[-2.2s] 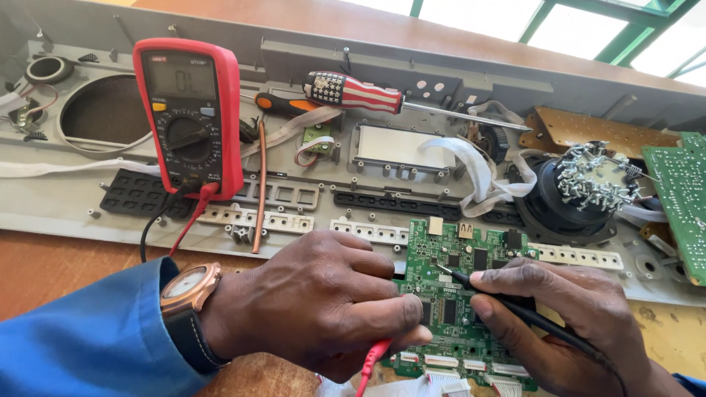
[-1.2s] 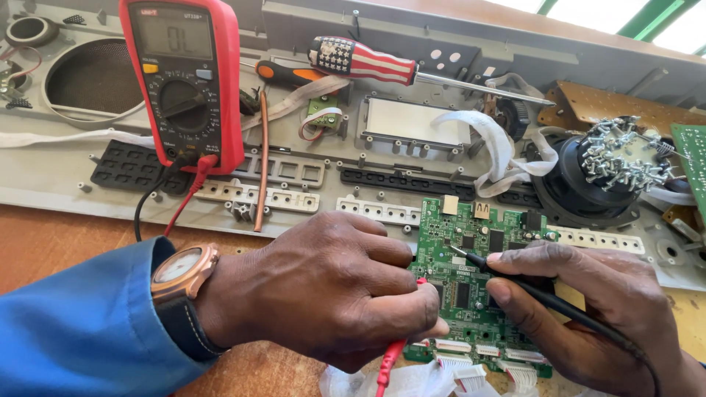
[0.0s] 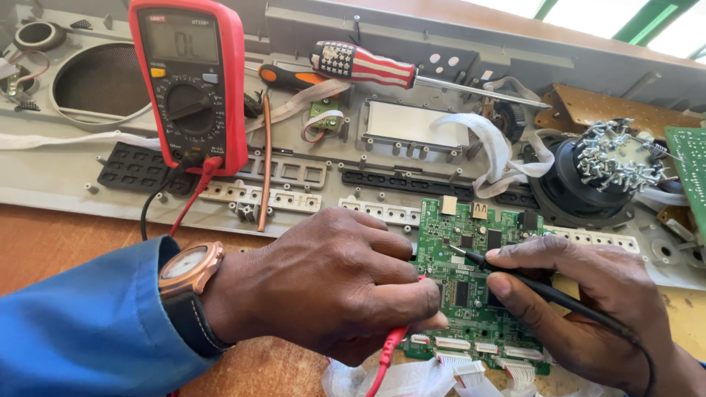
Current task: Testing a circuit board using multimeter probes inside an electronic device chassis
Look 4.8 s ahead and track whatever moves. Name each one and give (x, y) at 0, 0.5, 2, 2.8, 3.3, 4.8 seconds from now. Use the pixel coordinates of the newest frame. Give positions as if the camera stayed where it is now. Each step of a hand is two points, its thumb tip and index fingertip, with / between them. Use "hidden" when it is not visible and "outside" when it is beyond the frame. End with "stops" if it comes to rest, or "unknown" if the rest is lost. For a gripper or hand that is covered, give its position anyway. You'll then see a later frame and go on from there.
red multimeter probe: (399, 330) (398, 331) (396, 330) (385, 246) (389, 250) (391, 267)
black multimeter probe: (525, 283) (513, 269) (505, 267) (514, 280) (513, 279) (515, 273)
left hand: (444, 323)/(392, 309) (443, 325)/(390, 308) (437, 328)/(395, 313) (432, 253)/(423, 237) (431, 253)/(417, 248) (432, 270)/(427, 255)
right hand: (496, 285)/(492, 260) (491, 283)/(481, 244) (488, 282)/(471, 241) (489, 291)/(480, 254) (492, 289)/(477, 254) (492, 283)/(480, 246)

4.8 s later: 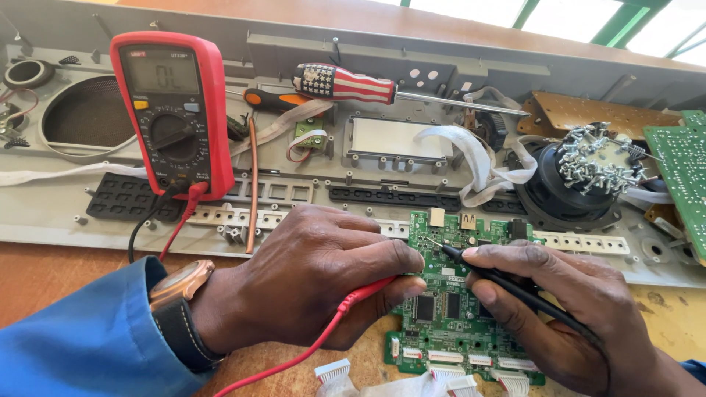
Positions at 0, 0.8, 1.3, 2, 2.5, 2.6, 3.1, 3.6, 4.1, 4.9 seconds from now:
red multimeter probe: (377, 286) (377, 289) (372, 270) (370, 272) (380, 293) (384, 294) (408, 301) (419, 293) (424, 299) (424, 300)
black multimeter probe: (504, 283) (501, 283) (501, 288) (498, 289) (563, 292) (586, 293) (588, 285) (570, 290) (565, 287) (589, 293)
left hand: (417, 287)/(412, 271) (419, 285)/(413, 271) (414, 270)/(409, 256) (411, 268)/(403, 261) (411, 301)/(428, 276) (415, 303)/(433, 278) (430, 310)/(464, 282) (435, 307)/(471, 273) (439, 315)/(480, 277) (440, 316)/(476, 279)
right hand: (483, 294)/(468, 257) (481, 293)/(462, 257) (481, 299)/(462, 262) (478, 301)/(456, 262) (524, 284)/(535, 264) (545, 281)/(556, 263) (542, 276)/(543, 246) (528, 284)/(521, 255) (523, 286)/(510, 252) (539, 282)/(533, 261)

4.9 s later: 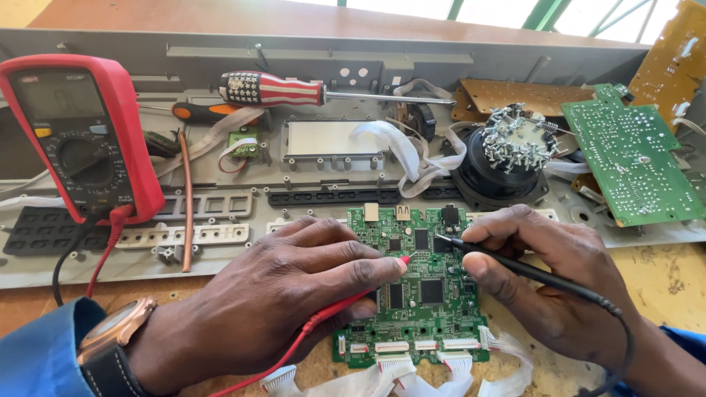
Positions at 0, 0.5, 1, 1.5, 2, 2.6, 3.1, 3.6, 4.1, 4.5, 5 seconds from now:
red multimeter probe: (356, 296) (358, 309) (358, 311) (356, 319) (358, 361) (354, 356) (353, 354) (355, 359) (361, 366) (350, 309) (357, 306)
black multimeter probe: (518, 267) (518, 280) (517, 280) (516, 280) (495, 276) (493, 277) (492, 276) (495, 280) (492, 278) (513, 317) (498, 348)
left hand: (371, 309)/(405, 268) (375, 327)/(408, 286) (376, 324)/(410, 286) (373, 322)/(410, 289) (383, 369)/(406, 336) (374, 361)/(405, 325) (380, 358)/(402, 324) (382, 353)/(404, 324) (392, 353)/(404, 328) (375, 329)/(396, 314) (379, 323)/(398, 309)
right hand: (474, 263)/(470, 242) (469, 277)/(460, 268) (463, 278)/(451, 270) (462, 280)/(451, 266) (458, 292)/(440, 283) (456, 297)/(438, 286) (455, 296)/(435, 285) (457, 297)/(439, 287) (454, 296)/(437, 288) (452, 318)/(455, 305) (463, 336)/(453, 321)

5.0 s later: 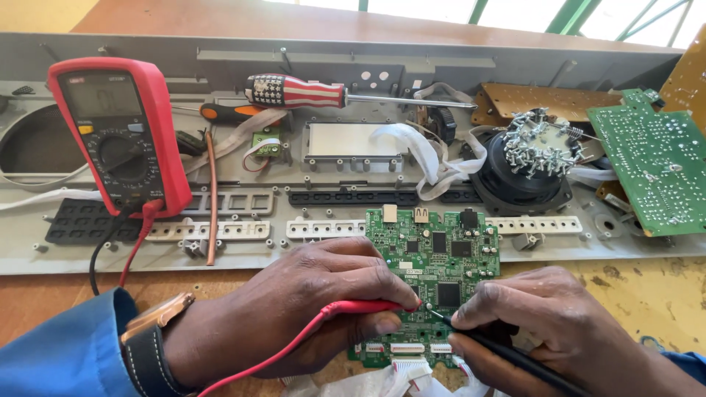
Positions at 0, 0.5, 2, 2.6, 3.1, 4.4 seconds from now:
red multimeter probe: (373, 305) (373, 309) (370, 301) (444, 371) (429, 348) (434, 351)
black multimeter probe: (513, 356) (514, 353) (543, 247) (525, 252) (551, 272) (534, 263)
green circuit board with USB ports and ribbon cables: (428, 286) (428, 286) (396, 245) (400, 265) stops
left hand: (394, 323)/(412, 311) (396, 323)/(412, 315) (363, 304)/(400, 293) (475, 366)/(460, 350) (444, 351)/(445, 332) (444, 344)/(427, 344)
right hand: (477, 342)/(467, 326) (452, 339)/(463, 333) (480, 274)/(484, 235) (487, 253)/(469, 226) (519, 259)/(479, 213) (481, 274)/(469, 276)

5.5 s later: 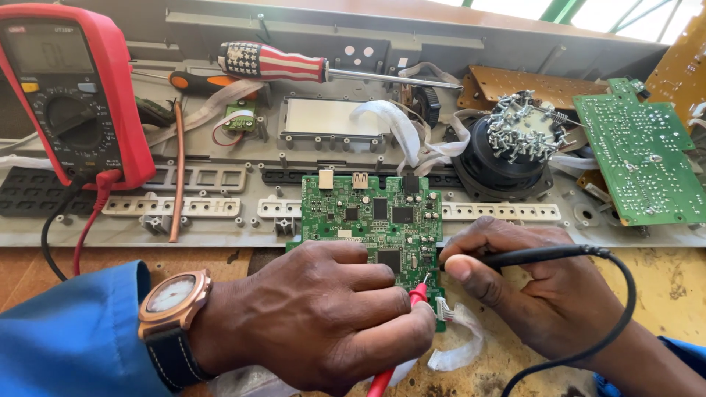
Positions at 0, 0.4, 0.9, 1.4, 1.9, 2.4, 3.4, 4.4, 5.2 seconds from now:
red multimeter probe: (400, 336) (395, 331) (396, 329) (394, 327) (394, 329) (398, 329) (399, 323) (394, 329) (379, 240)
black multimeter probe: (511, 258) (517, 260) (507, 266) (506, 271) (505, 271) (518, 267) (520, 264) stops
left hand: (412, 337)/(410, 323) (410, 326)/(391, 323) (408, 325)/(396, 321) (406, 320)/(389, 321) (407, 323)/(393, 320) (409, 328)/(406, 316) (406, 335)/(409, 312) (414, 329)/(414, 312) (410, 251)/(423, 229)
right hand: (454, 264)/(447, 270) (455, 263)/(444, 250) (447, 273)/(437, 252) (446, 275)/(433, 257) (446, 276)/(433, 258) (451, 271)/(445, 259) (454, 266)/(451, 263) (464, 247)/(455, 226) (459, 251)/(452, 229)

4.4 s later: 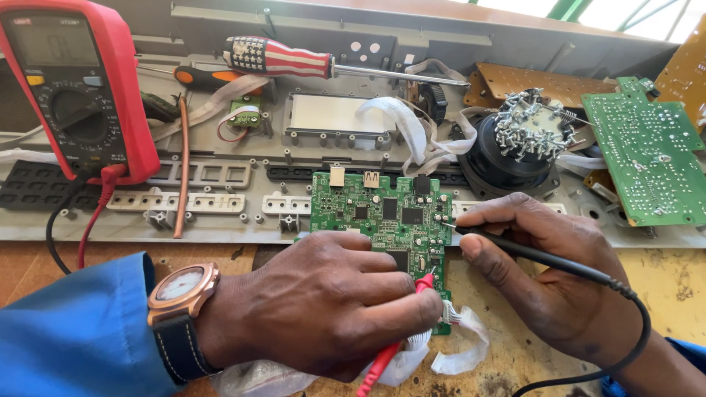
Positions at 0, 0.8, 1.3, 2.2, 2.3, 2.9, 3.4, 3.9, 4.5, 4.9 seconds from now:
red multimeter probe: (402, 326) (388, 237) (388, 239) (381, 248) (382, 253) (390, 257) (390, 258) (380, 247) stops
black multimeter probe: (529, 254) (526, 257) (523, 259) (540, 237) (542, 228) (529, 207) (527, 209) (546, 230) (522, 252) (520, 254)
left hand: (422, 326)/(422, 310) (419, 248)/(431, 226) (422, 253)/(428, 227) (415, 255)/(416, 233) (417, 259)/(418, 238) (416, 259)/(418, 244) (418, 258)/(417, 247) (418, 255)/(408, 247) (416, 260)/(406, 253) (414, 260)/(404, 253)
right hand: (472, 245)/(462, 224) (467, 249)/(459, 227) (467, 249)/(457, 231) (480, 229)/(481, 207) (484, 226)/(478, 204) (493, 209)/(467, 207) (491, 210)/(469, 207) (508, 227)/(485, 224) (478, 255)/(460, 241) (471, 260)/(454, 243)

